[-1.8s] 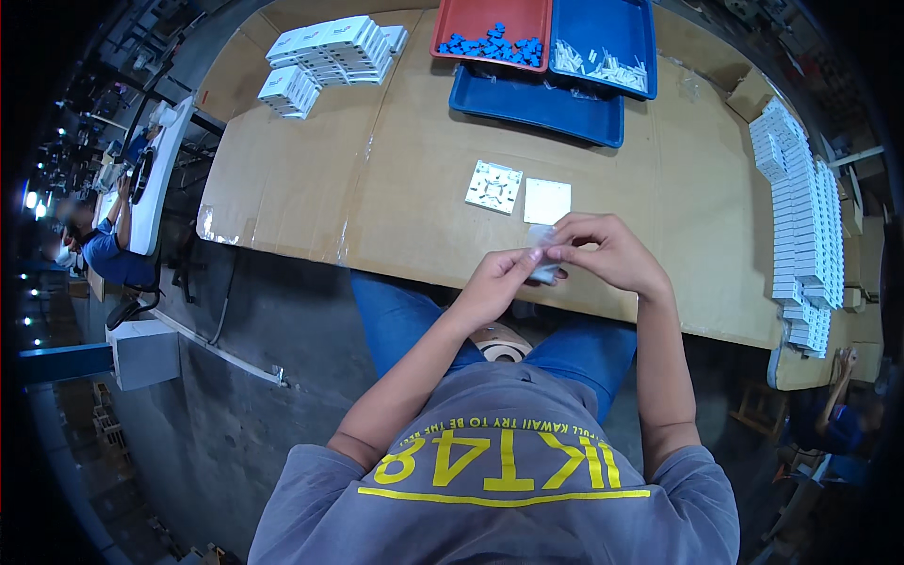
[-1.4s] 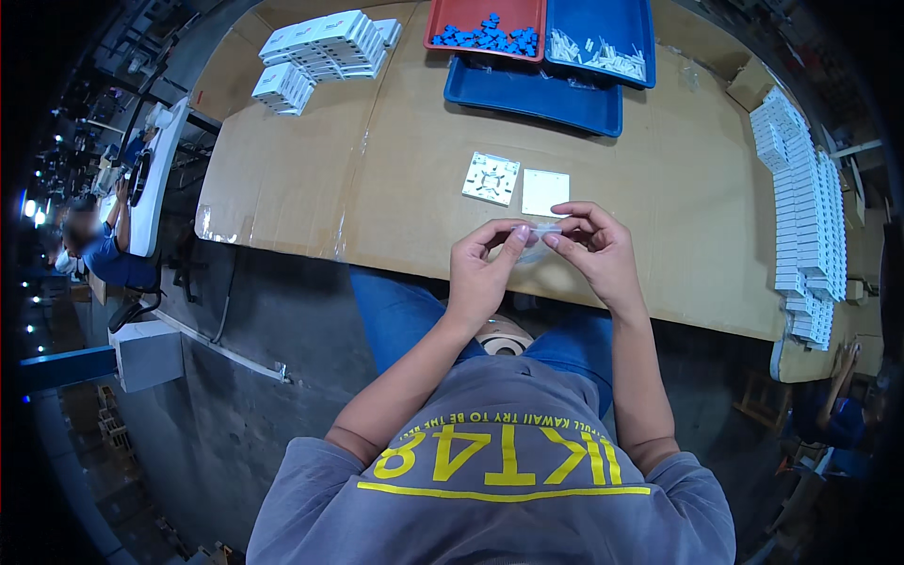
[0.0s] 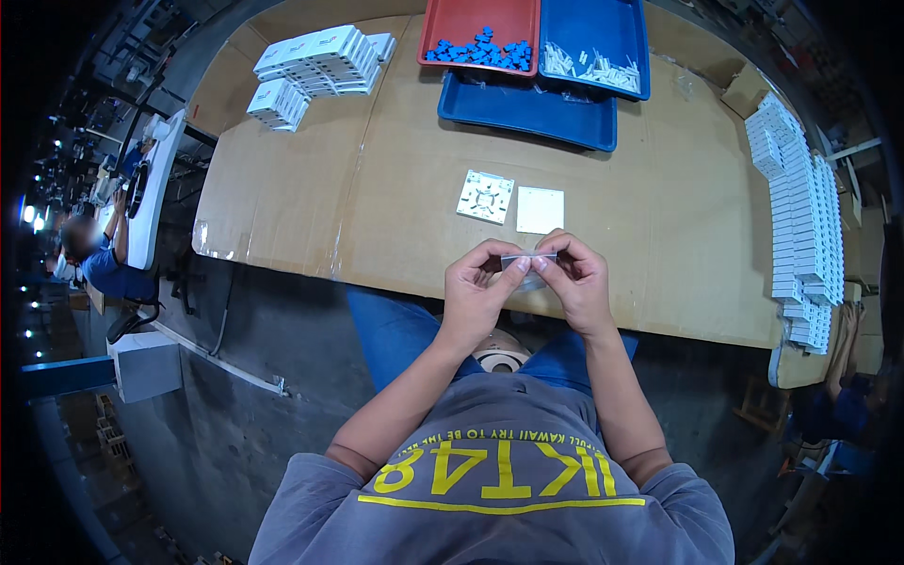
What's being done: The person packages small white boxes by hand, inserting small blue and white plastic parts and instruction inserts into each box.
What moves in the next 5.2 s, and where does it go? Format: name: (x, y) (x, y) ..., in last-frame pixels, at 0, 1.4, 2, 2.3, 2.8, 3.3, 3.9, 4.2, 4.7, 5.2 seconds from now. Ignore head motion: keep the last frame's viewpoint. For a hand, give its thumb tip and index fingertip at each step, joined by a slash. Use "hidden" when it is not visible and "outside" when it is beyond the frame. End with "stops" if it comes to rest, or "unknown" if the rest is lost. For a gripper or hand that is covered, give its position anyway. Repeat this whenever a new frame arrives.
small clear plastic bag of white parts: (530, 270) (520, 263) (530, 264) (532, 266) (524, 264) (523, 255) (519, 263) (509, 260) (510, 258) (516, 260)
left hand: (522, 263)/(522, 254) (508, 255)/(523, 261) (513, 264)/(511, 258) (515, 270)/(511, 253) (512, 268)/(510, 248) (501, 259)/(497, 239) (496, 253)/(499, 248) (491, 247)/(492, 235) (492, 253)/(489, 243) (496, 253)/(497, 244)
right hand: (534, 264)/(536, 255) (543, 258)/(531, 252) (536, 276)/(533, 254) (529, 281)/(528, 250) (534, 270)/(531, 244) (535, 267)/(537, 249) (525, 270)/(529, 247) (521, 272)/(522, 250) (518, 262)/(521, 241) (518, 262)/(522, 243)

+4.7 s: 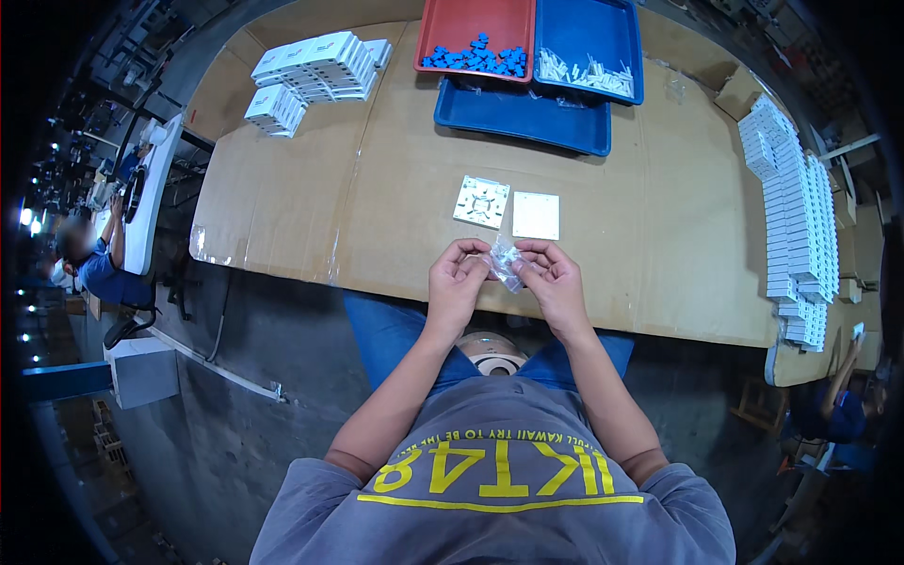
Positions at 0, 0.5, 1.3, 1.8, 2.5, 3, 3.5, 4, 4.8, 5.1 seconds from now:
left hand: (488, 257)/(485, 248) (492, 258)/(493, 249) (494, 260)/(492, 253) (502, 261)/(502, 249) (497, 263)/(491, 243) (502, 268)/(492, 247) (496, 263)/(492, 249) (504, 265)/(495, 249) (504, 268)/(501, 254) (496, 263)/(492, 253)

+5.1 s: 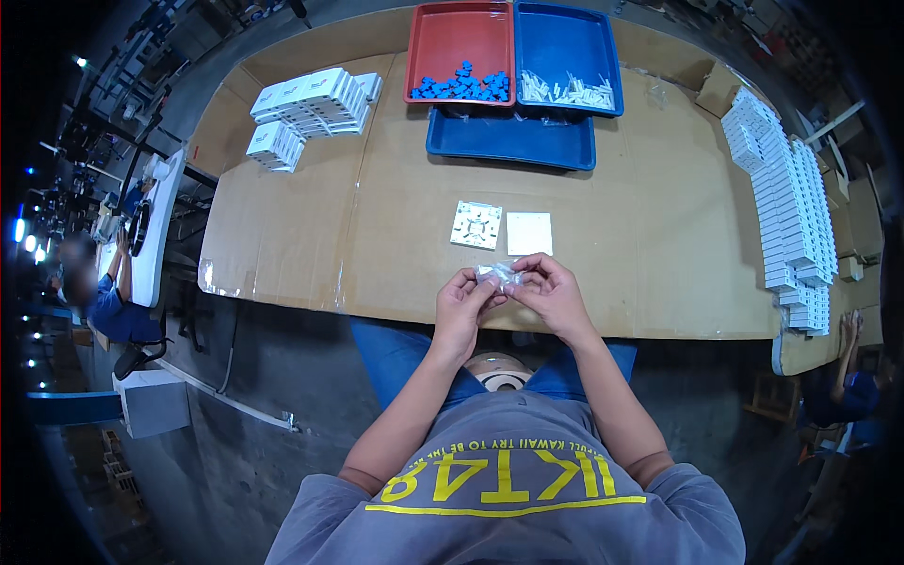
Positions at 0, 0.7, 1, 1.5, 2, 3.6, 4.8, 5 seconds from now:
small clear plastic bag of white parts: (497, 277) (497, 279) (501, 280) (500, 286) (506, 294) (482, 225) stops
left hand: (493, 282)/(489, 273) (482, 280)/(481, 275) (486, 278)/(486, 276) (494, 287)/(495, 285) (499, 296)/(504, 292) (466, 228)/(467, 221) (459, 236)/(463, 229) (459, 239)/(465, 230)
right hand: (509, 288)/(515, 267) (512, 281)/(511, 277) (516, 278)/(512, 278) (515, 284)/(514, 285) (525, 295)/(511, 286) (509, 218)/(507, 214) (507, 235)/(498, 229) (507, 235)/(497, 229)

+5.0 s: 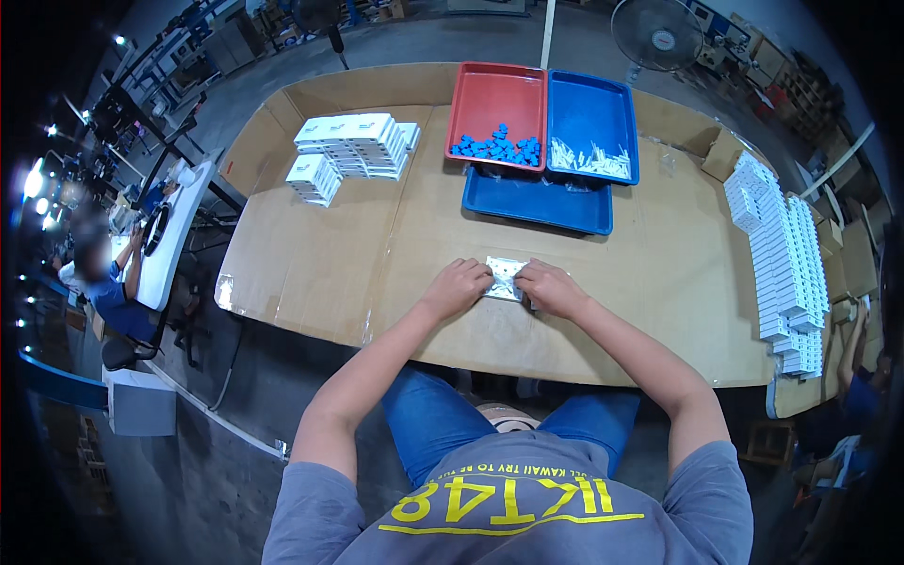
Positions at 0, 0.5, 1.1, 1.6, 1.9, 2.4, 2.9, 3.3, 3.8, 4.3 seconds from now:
left hand: (484, 290)/(490, 282) (490, 304)/(493, 284) (495, 305)/(497, 283) (494, 310)/(497, 291) stops
right hand: (528, 290)/(519, 284) (526, 297)/(521, 291) (527, 293)/(520, 288) (529, 294)/(524, 290) (529, 290)/(526, 285) (519, 153)/(510, 146) (509, 141)/(500, 137) (529, 142)/(524, 134) (530, 141)/(529, 134) (529, 110)/(526, 103)

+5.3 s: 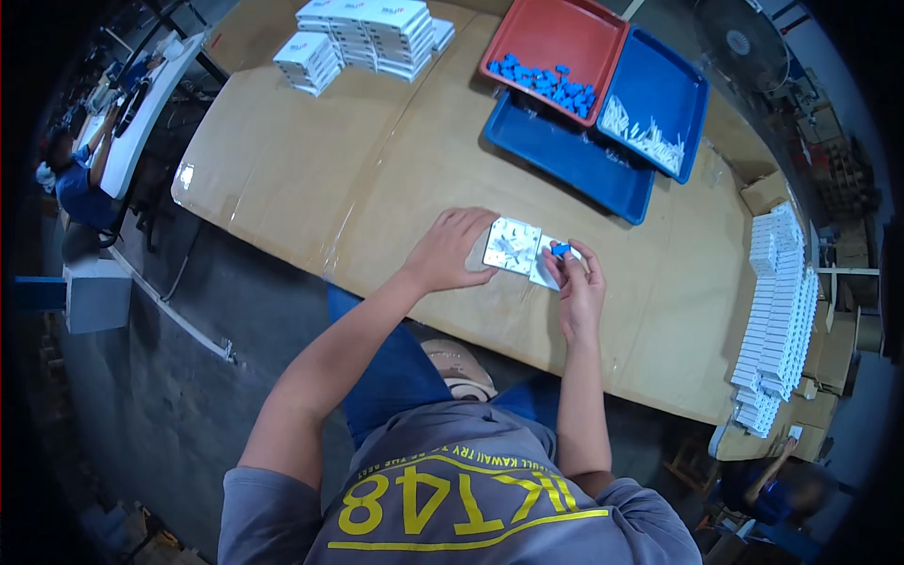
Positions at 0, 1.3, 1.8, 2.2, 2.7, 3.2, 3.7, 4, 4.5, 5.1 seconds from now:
white square box lid with logo: (549, 264) (549, 264) (549, 264) (549, 264) (549, 264) (549, 264) (549, 264) (549, 264) (559, 273) (584, 330)
small blue plastic part: (561, 250) (524, 266) (524, 257) (528, 254) (506, 226) stops
left hand: (493, 269)/(496, 217) (489, 272)/(498, 247) (486, 271)/(496, 247) (487, 271)/(497, 243) (497, 271)/(497, 211) (497, 274)/(499, 214) (492, 273)/(497, 215) (489, 271)/(495, 214) (493, 267)/(496, 216) (513, 272)/(494, 220)
right hand: (565, 255)/(568, 242) (520, 275)/(530, 259) (522, 265)/(532, 255) (526, 263)/(532, 256) (510, 235)/(515, 219) (507, 238)/(511, 222) (496, 251)/(512, 223) (484, 257)/(509, 221) (553, 301)/(563, 263) (589, 311)/(582, 315)

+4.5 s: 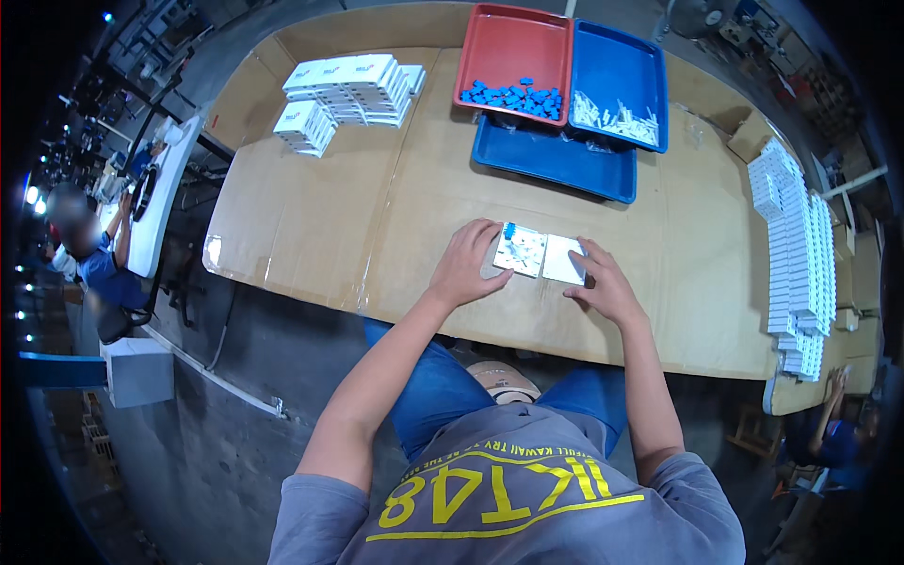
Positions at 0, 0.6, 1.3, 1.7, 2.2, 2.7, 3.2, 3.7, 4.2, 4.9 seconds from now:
small clear plastic bag of white parts: (521, 251) (520, 249) (486, 331) (535, 345) (540, 348) (531, 348) (543, 346) (543, 345) (542, 343) hidden
white square box base with molded interior: (520, 250) (535, 259) (508, 344) (544, 355) (543, 355) (540, 361) (546, 357) (546, 356) (545, 357) hidden
white square box lid with logo: (565, 260) (597, 303) (654, 304) (598, 315) (554, 326) (547, 349) (555, 335) (548, 340) (545, 341) (563, 349)
small blue plastic part: (508, 232) (508, 229) (511, 341) (555, 360) (560, 363) (562, 362) (563, 361) (563, 363) (564, 361) hidden
left hand: (509, 272)/(500, 225) (529, 273)/(500, 229) (458, 307)/(507, 306) (510, 311)/(557, 326) (517, 319)/(558, 327) (515, 322)/(555, 328) (521, 318)/(559, 322) (519, 317)/(556, 322) (520, 315)/(556, 321) (556, 319)/(571, 314)
right hand: (573, 291)/(573, 254) (608, 293)/(603, 299) (677, 290)/(634, 251) (620, 291)/(588, 275) (565, 329)/(548, 307) (545, 353)/(535, 326) (561, 325)/(545, 313) (550, 336)/(536, 323) (546, 338)/(534, 326) (569, 349)/(556, 311)

